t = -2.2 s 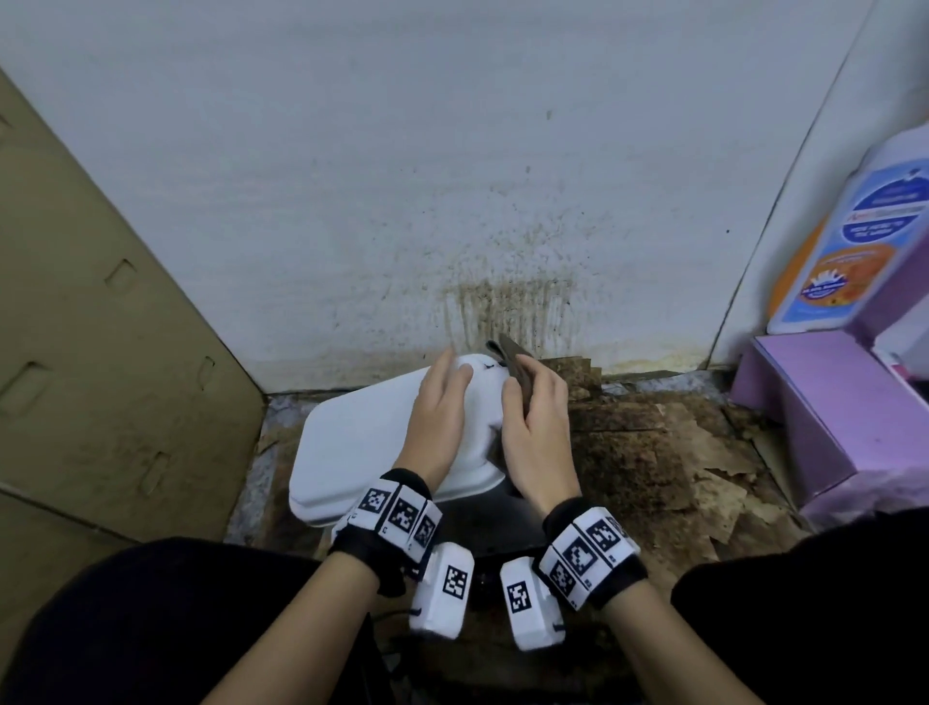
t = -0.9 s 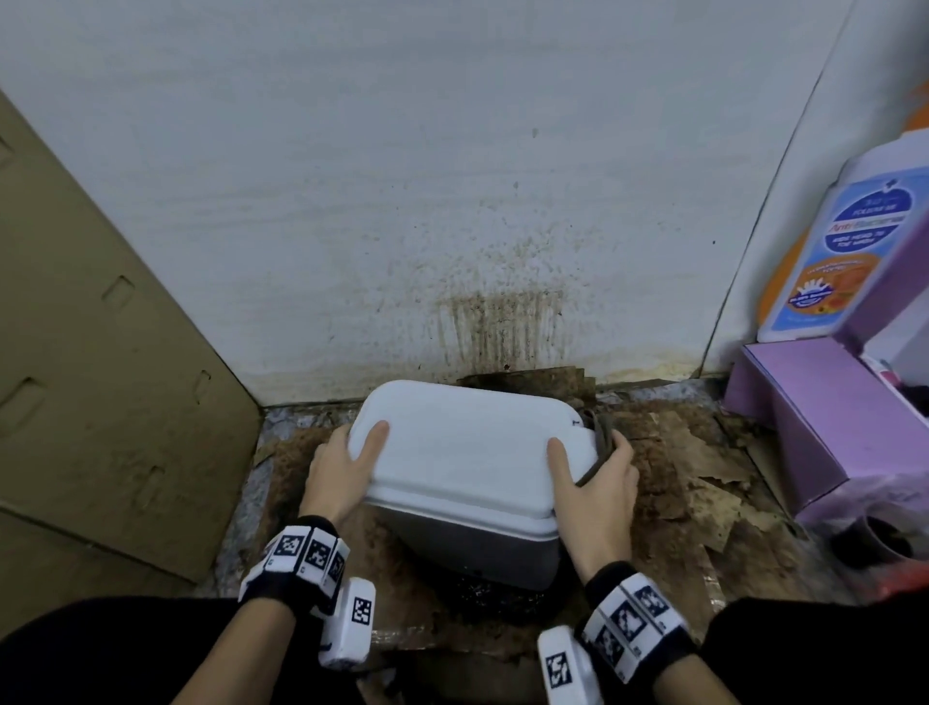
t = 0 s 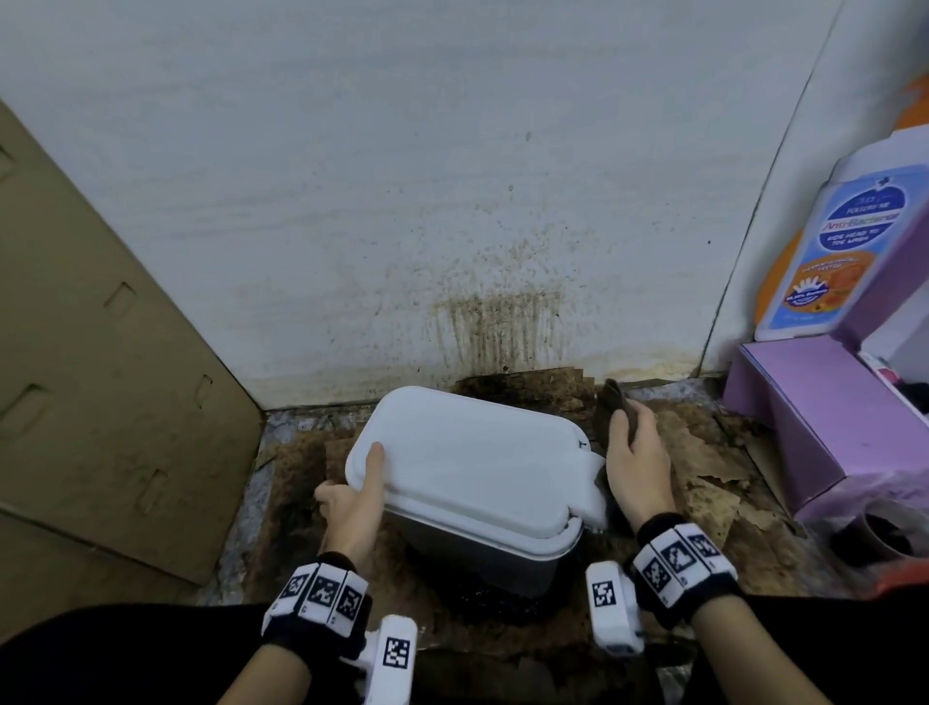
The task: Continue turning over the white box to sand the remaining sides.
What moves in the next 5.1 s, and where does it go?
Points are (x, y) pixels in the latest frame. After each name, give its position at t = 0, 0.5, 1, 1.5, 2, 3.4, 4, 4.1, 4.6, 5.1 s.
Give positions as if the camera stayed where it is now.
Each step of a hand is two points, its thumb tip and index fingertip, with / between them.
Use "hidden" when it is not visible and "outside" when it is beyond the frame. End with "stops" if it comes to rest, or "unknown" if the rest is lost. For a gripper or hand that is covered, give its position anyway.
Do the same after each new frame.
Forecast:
white lidded plastic box: (476, 483) (473, 478) (471, 476) (470, 467) (471, 472) (479, 464) (430, 461) stops
folded dark sandpaper: (615, 404) (561, 417) (564, 432) (560, 464) (539, 433) (554, 442) (503, 488) (516, 491) (454, 453) (448, 452)
left hand: (374, 431)/(330, 475) (449, 473)/(445, 477) (435, 451)/(428, 455) (428, 428)/(411, 443) (433, 447)/(419, 471) (446, 448)/(405, 424) (449, 445)/(419, 403) (440, 446)/(417, 404) (410, 445)/(396, 410) (403, 445)/(392, 409)
right hand: (624, 411)/(620, 402) (540, 421)/(545, 403) (542, 431)/(554, 418) (539, 467)/(565, 455) (524, 430)/(538, 420) (563, 451)/(550, 435) (525, 461)/(500, 455) (537, 464)/(517, 456) (459, 467)/(456, 443) (447, 477)/(442, 444)

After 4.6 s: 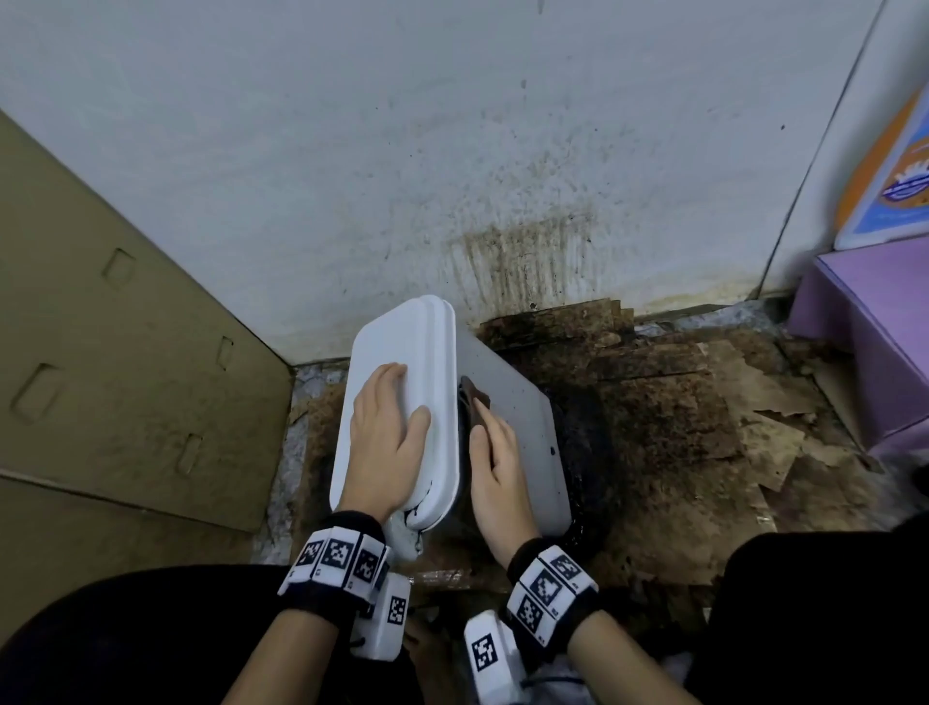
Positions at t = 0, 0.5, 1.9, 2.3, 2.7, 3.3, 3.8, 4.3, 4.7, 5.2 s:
folded dark sandpaper: (472, 410) (466, 409) (451, 408) (453, 417) (528, 446) (455, 410) (508, 439) (537, 467) (463, 416) (477, 427)
left hand: (420, 407)/(405, 367) (414, 406)/(400, 366) (397, 407)/(381, 368) stops
right hand: (479, 426)/(474, 398) (466, 436)/(459, 400) (449, 431)/(452, 395) (461, 447)/(458, 406) (526, 462)/(530, 434) (452, 440)/(453, 401) (506, 464)/(509, 431) (536, 475)/(543, 453) (457, 441)/(459, 404) (478, 458)/(478, 420)

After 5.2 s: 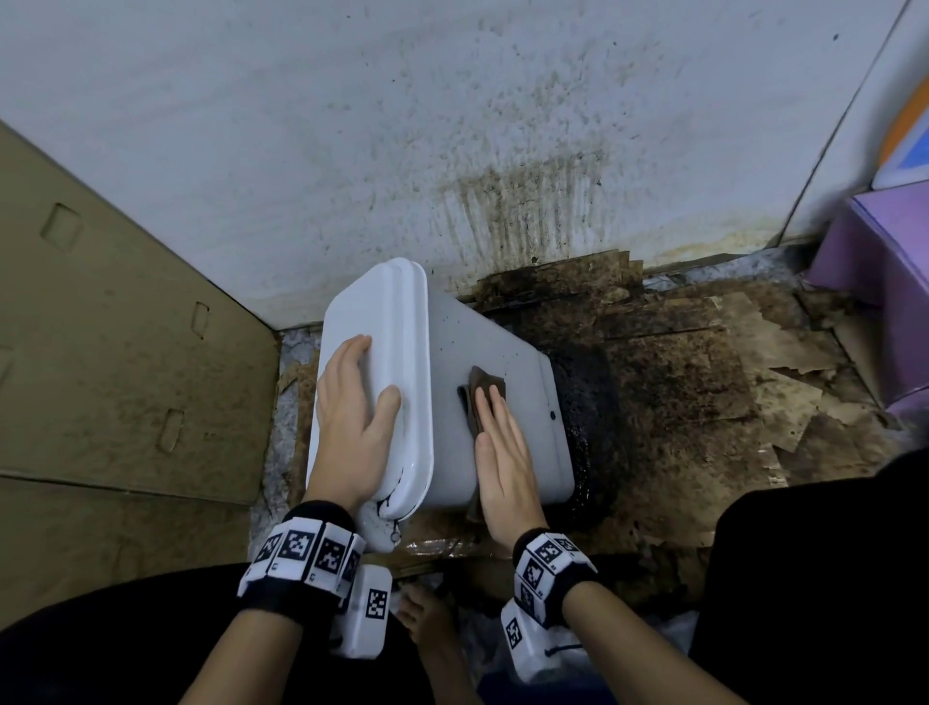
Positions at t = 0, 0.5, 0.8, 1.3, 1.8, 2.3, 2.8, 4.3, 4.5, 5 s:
folded dark sandpaper: (480, 400) (544, 436) (548, 452) (547, 441) (522, 439) (443, 404) (452, 396) (421, 370) (417, 402) (415, 338)
right hand: (482, 434)/(481, 392) (544, 438)/(551, 416) (548, 457)/(556, 435) (550, 442)/(557, 421) (517, 447)/(523, 419) (443, 445)/(437, 398) (452, 427)/(452, 388) (424, 397)/(429, 342) (419, 442)/(424, 384) (406, 363)/(423, 309)

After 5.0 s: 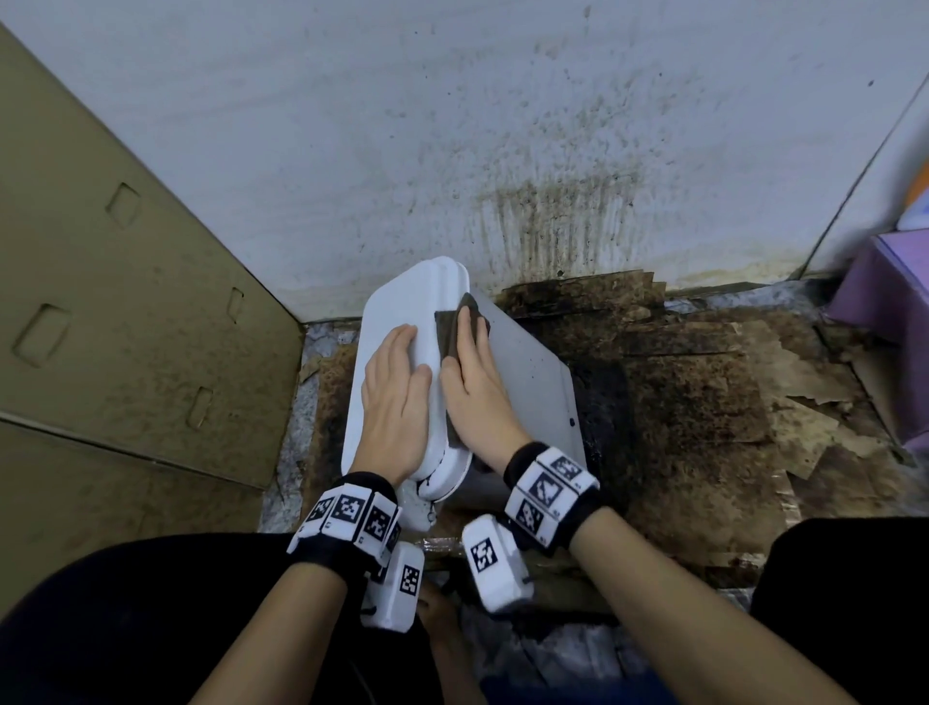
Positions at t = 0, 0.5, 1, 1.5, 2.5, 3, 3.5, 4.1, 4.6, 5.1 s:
folded dark sandpaper: (456, 331) (459, 372) (476, 379) (474, 338) (554, 399) (496, 383) (526, 392) (549, 411) (500, 394) (562, 469)
left hand: (418, 368)/(413, 328) (418, 368)/(416, 331) (412, 369)/(408, 330) (412, 367)/(406, 329) (397, 375)/(390, 336) (402, 372)/(395, 334) (402, 373)/(395, 335) (405, 375)/(400, 334) stops
right hand: (446, 354)/(464, 305) (449, 405)/(464, 346) (477, 414)/(479, 367) (466, 343)/(473, 305) (552, 387)/(559, 369) (493, 372)/(502, 342) (520, 390)/(529, 360) (541, 407)/(550, 383) (493, 416)/(499, 377) (576, 458)/(587, 454)

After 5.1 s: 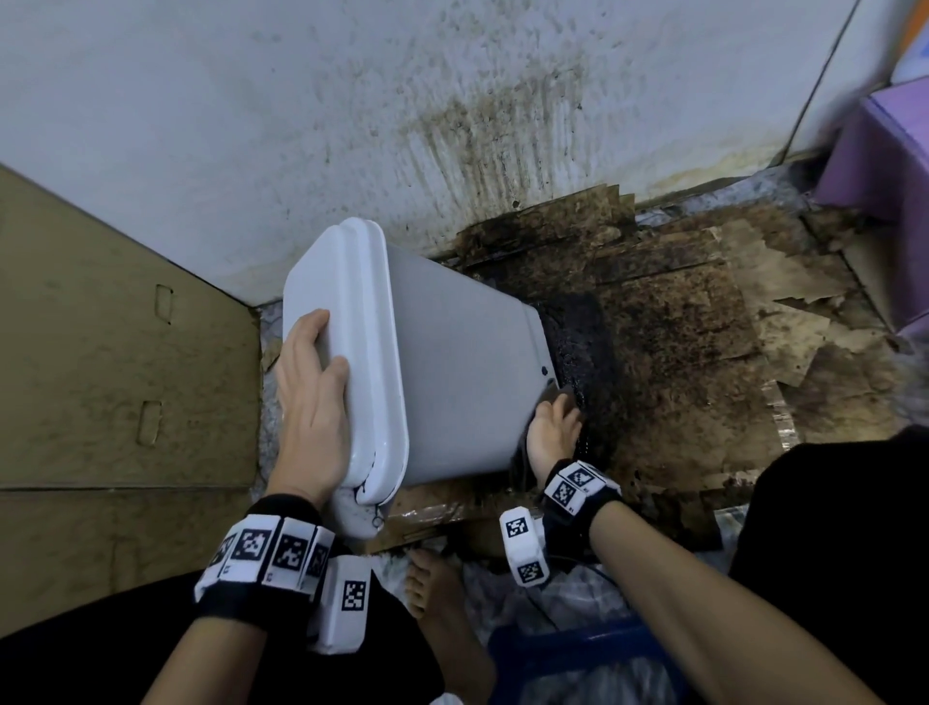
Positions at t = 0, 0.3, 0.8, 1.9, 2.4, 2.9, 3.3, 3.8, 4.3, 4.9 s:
white lidded plastic box: (414, 366) (410, 365) (415, 366) (399, 370) (402, 366) (398, 363) (392, 362) (394, 366) stops
folded dark sandpaper: (540, 422) (532, 414) (432, 358) (506, 361) (433, 326) (470, 320) (511, 345) (425, 321) (468, 331) (472, 340)
left hand: (335, 364)/(326, 315) (332, 364)/(323, 315) (336, 359)/(326, 310) (315, 370)/(307, 323) (325, 362)/(315, 314) stops
right hand: (552, 409)/(565, 400) (536, 400)/(553, 389) (425, 347)/(432, 311) (500, 347)/(511, 320) (424, 319)/(435, 281) (459, 315)/(465, 296) (506, 320)/(515, 303) (411, 303)/(415, 269) (457, 329)/(463, 292) (462, 330)/(469, 299)

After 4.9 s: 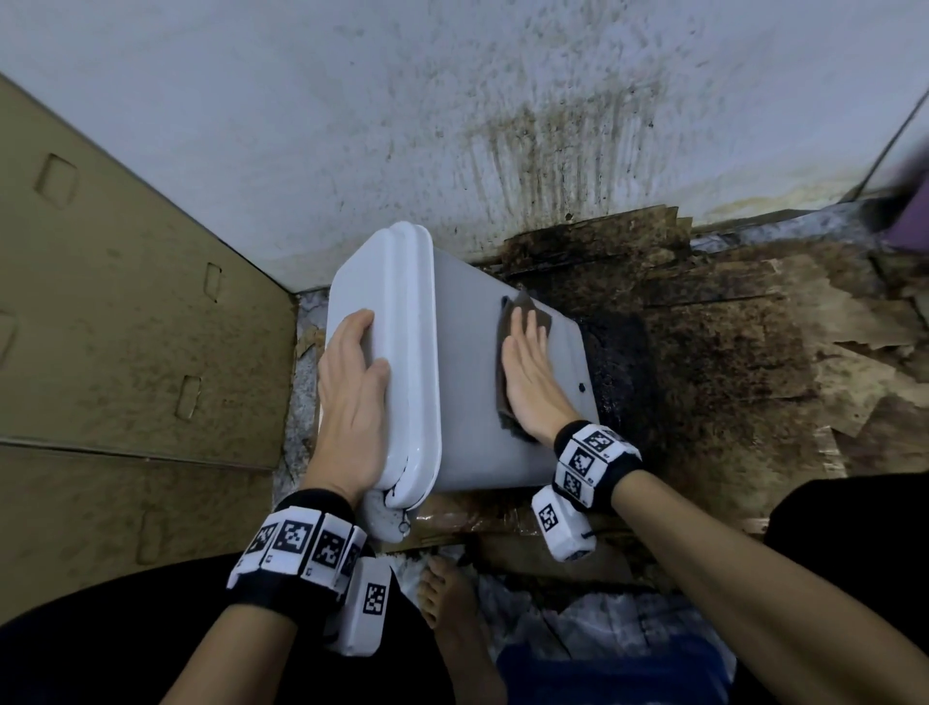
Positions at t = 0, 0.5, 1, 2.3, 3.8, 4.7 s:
white lidded plastic box: (453, 371) (453, 376) (460, 386) (544, 375) (559, 389) (555, 391)
folded dark sandpaper: (520, 352) (473, 359) (511, 377) (644, 344) (681, 286) (685, 237)
left hand: (376, 361)/(369, 316) (380, 364)/(377, 317) (402, 361)/(396, 311) (508, 358)/(460, 374) (497, 396)/(463, 418) (506, 427)/(490, 446)
right hand: (512, 341)/(520, 310) (458, 387)/(468, 331) (516, 408)/(509, 368) (579, 369)/(658, 292) (609, 304)/(714, 249) (613, 258)/(677, 188)

